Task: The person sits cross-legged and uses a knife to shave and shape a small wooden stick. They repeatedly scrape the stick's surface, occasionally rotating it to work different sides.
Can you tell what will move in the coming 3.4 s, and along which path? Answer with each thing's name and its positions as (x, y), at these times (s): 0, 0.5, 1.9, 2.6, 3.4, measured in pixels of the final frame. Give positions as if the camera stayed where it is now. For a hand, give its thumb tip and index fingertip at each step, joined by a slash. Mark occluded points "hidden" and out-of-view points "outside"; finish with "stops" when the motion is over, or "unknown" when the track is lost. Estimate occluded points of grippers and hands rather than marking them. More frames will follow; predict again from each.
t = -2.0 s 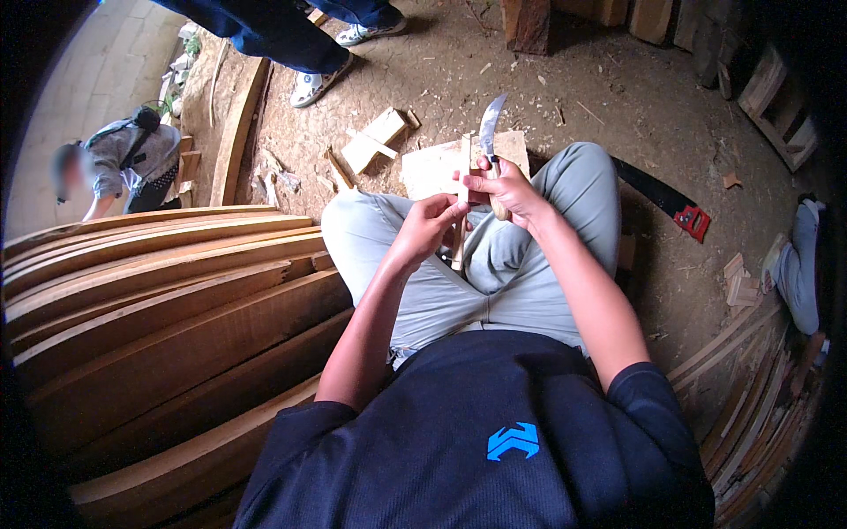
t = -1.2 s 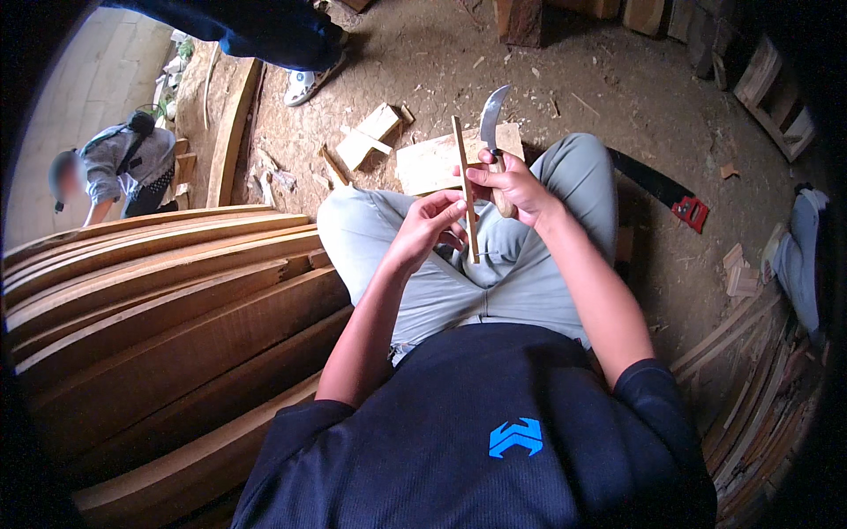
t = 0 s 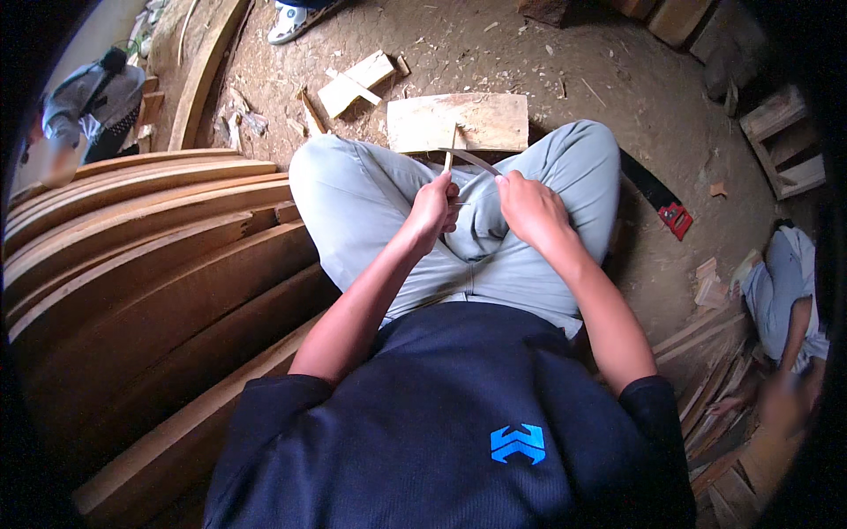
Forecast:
thin wooden stick: (447, 172) (457, 172) (468, 174) stops
curved knife with wooden handle: (492, 171) (497, 166) (506, 160) (499, 145) (492, 136)
left hand: (448, 173)/(447, 198) (462, 172)/(467, 196) (471, 174)/(478, 197) stops
right hand: (505, 178)/(515, 189) (505, 175)/(518, 185) (514, 170)/(524, 180) (506, 158)/(512, 166) (504, 153)/(507, 157)

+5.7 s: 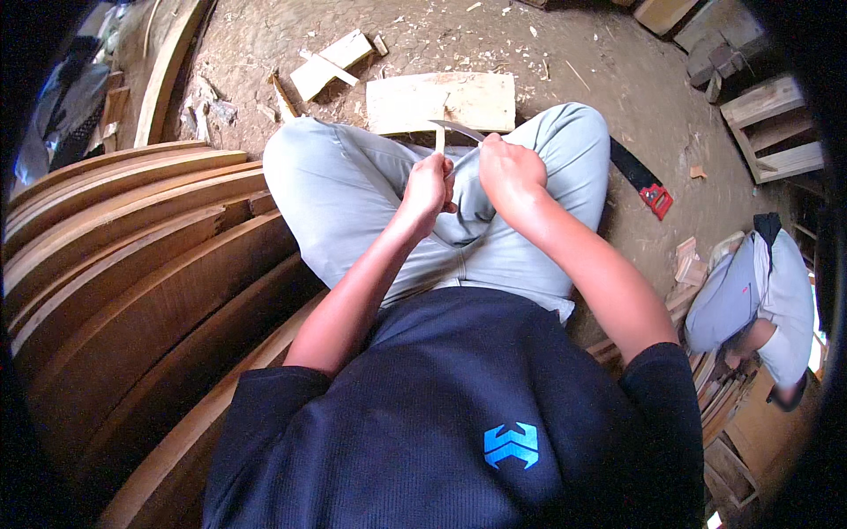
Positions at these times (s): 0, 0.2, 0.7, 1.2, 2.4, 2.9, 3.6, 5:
curved knife with wooden handle: (480, 138) (486, 125) (481, 130) (482, 131) (494, 132) (491, 123) (495, 133) (500, 153)
left hand: (444, 159)/(454, 169) (452, 160)/(460, 170) (453, 160)/(461, 171) (456, 158)/(466, 172) (459, 156)/(463, 177) stops
right hand: (496, 157)/(500, 155) (494, 146)/(497, 147) (492, 147)/(496, 149) (497, 149)/(499, 152) (512, 149)/(512, 152) (503, 137)/(505, 141) (510, 140)/(515, 149) (519, 165)/(525, 168)

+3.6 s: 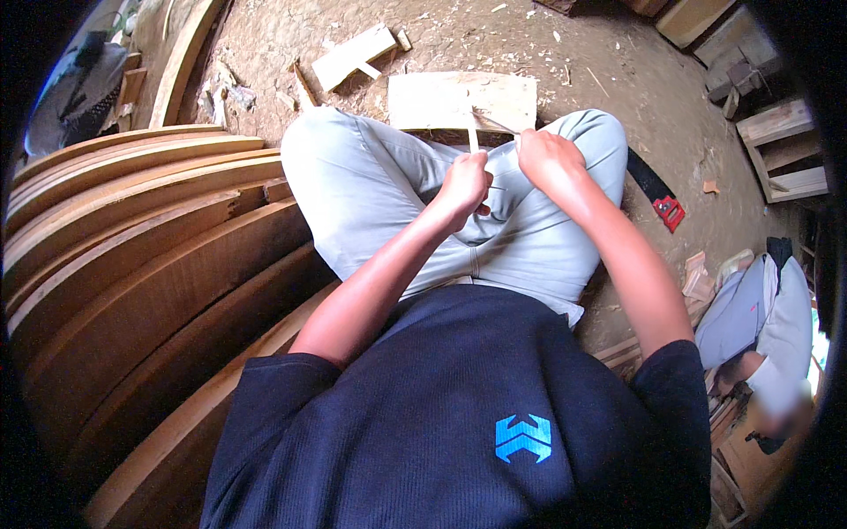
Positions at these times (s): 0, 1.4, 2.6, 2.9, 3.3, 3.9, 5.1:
curved knife with wooden handle: (516, 134) (521, 154) (516, 149) (518, 157) (509, 146) (506, 142) (501, 139)
left hand: (485, 153)/(484, 172) (486, 155)/(488, 174) (480, 154)/(484, 172) (474, 155)/(476, 171) (475, 154)/(474, 171) (469, 152)/(474, 169) (468, 160)/(475, 174)
right hand: (531, 142)/(534, 152) (538, 167)/(544, 170) (527, 161)/(536, 169) (528, 170)/(538, 179) (524, 163)/(527, 167) (517, 162)/(518, 163) (509, 163)/(513, 162)

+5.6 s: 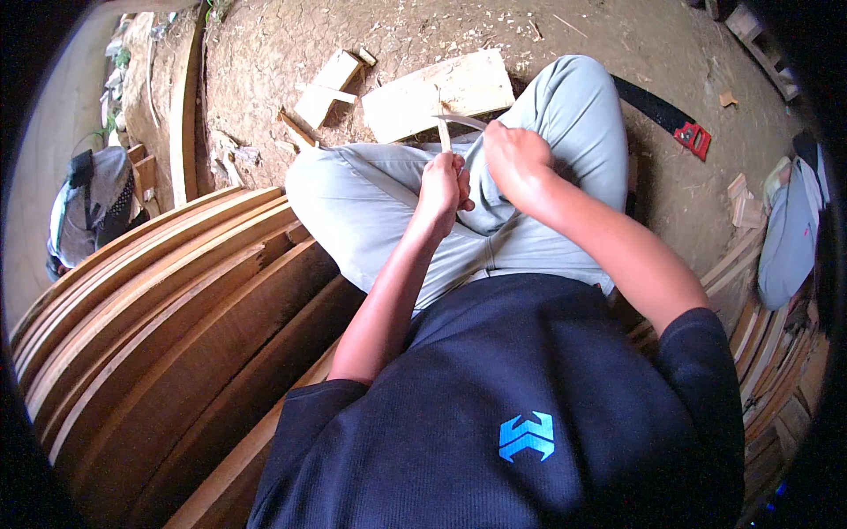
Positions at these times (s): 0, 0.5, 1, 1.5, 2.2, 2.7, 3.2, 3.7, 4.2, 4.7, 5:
thin wooden stick: (446, 149) (447, 150) (448, 148) (450, 143) (455, 150) (465, 152) (471, 151) (469, 147) (467, 142) (464, 138) (453, 129)
curved knife with wooden handle: (484, 127) (479, 128) (477, 122) (475, 107) (487, 113) (485, 127) (480, 119) (457, 114) (456, 115) (505, 50) (499, 62)
left hand: (452, 155)/(462, 167) (451, 156)/(463, 168) (453, 154)/(465, 169) (459, 151)/(469, 162) (463, 159)/(472, 168) (474, 159)/(485, 172) (479, 158)/(493, 172) (518, 182)/(508, 168) (521, 181)/(512, 168) (474, 155)/(487, 168) (450, 158)/(470, 178)
right hand: (500, 149)/(502, 152) (498, 152)/(498, 149) (496, 155)/(492, 147) (489, 122)/(488, 123) (495, 119)/(512, 128) (490, 129)/(499, 123) (489, 131)/(495, 120) (465, 163)/(474, 124) (457, 149)/(467, 134) (487, 57)/(509, 77) (475, 72)/(486, 79)

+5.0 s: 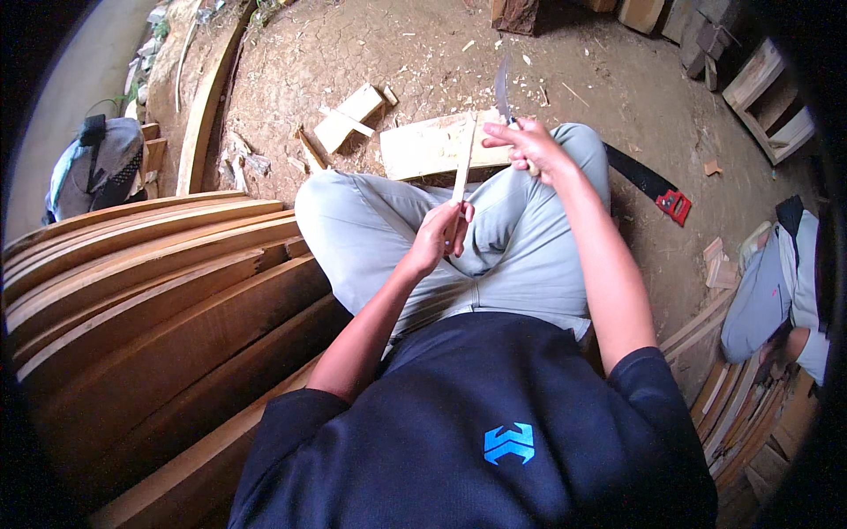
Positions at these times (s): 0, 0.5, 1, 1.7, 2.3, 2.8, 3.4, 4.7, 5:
thin wooden stick: (462, 175) (472, 180) (463, 137) (437, 142) (470, 180) (455, 187) (451, 193) (453, 194) (428, 172)
curved knife with wooden handle: (511, 122) (525, 128) (561, 129) (546, 157) (513, 145) (505, 152) (504, 201) (479, 172) (482, 155)
left hand: (455, 199)/(469, 221) (462, 197)/(468, 217) (391, 173)/(404, 164) (442, 137)/(457, 147) (473, 198)/(492, 200) (458, 195)/(467, 212) (459, 196)/(470, 208) (462, 195)/(469, 208) (487, 202)/(465, 199)
right hand: (490, 128)/(496, 135) (494, 139)/(512, 138) (518, 121)/(541, 127) (514, 157)/(529, 161) (483, 160)/(504, 154) (485, 164)/(499, 167) (510, 207)/(526, 210) (484, 182)/(497, 183) (484, 183)/(500, 177)

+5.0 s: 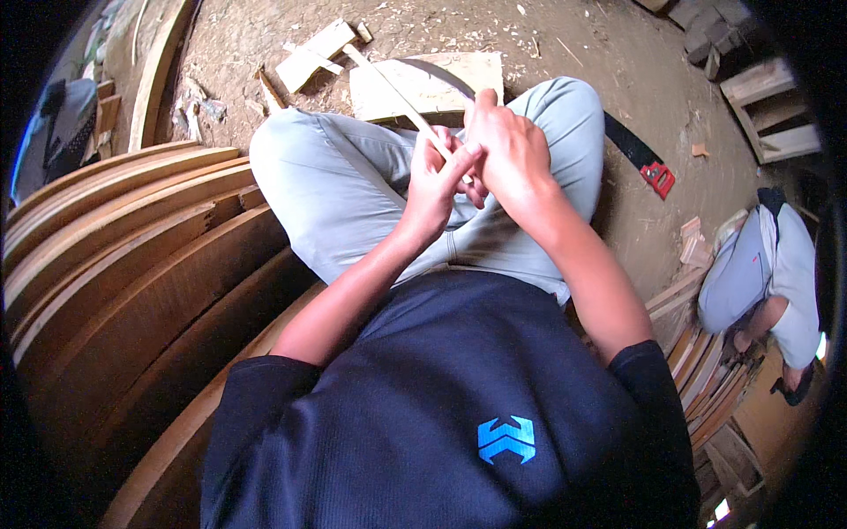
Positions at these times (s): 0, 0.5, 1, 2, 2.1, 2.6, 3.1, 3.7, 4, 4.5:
thin wooden stick: (408, 110) (419, 104) (422, 124) (432, 138) (433, 138) (436, 135) stops
curved knife with wooden handle: (471, 97) (491, 70) (504, 96) (471, 117) (470, 116) (471, 102) (471, 114) (465, 107) (471, 110) (467, 99)
left hand: (477, 148)/(449, 144) (535, 200)/(475, 148) (425, 136)/(442, 154) (440, 145)/(450, 157) (440, 144)/(450, 156) (442, 143)/(451, 153) (447, 142)/(455, 150) (441, 139)/(449, 148) (446, 146)/(453, 153) (448, 141)/(458, 150)
right hand: (471, 128)/(489, 123) (498, 100)/(516, 94) (508, 107)/(521, 117) (476, 124)/(489, 135) (476, 124)/(488, 134) (477, 114)/(484, 119) (484, 130)/(490, 134) (481, 119)/(483, 124) (486, 127)/(488, 129) (478, 117)/(484, 117)

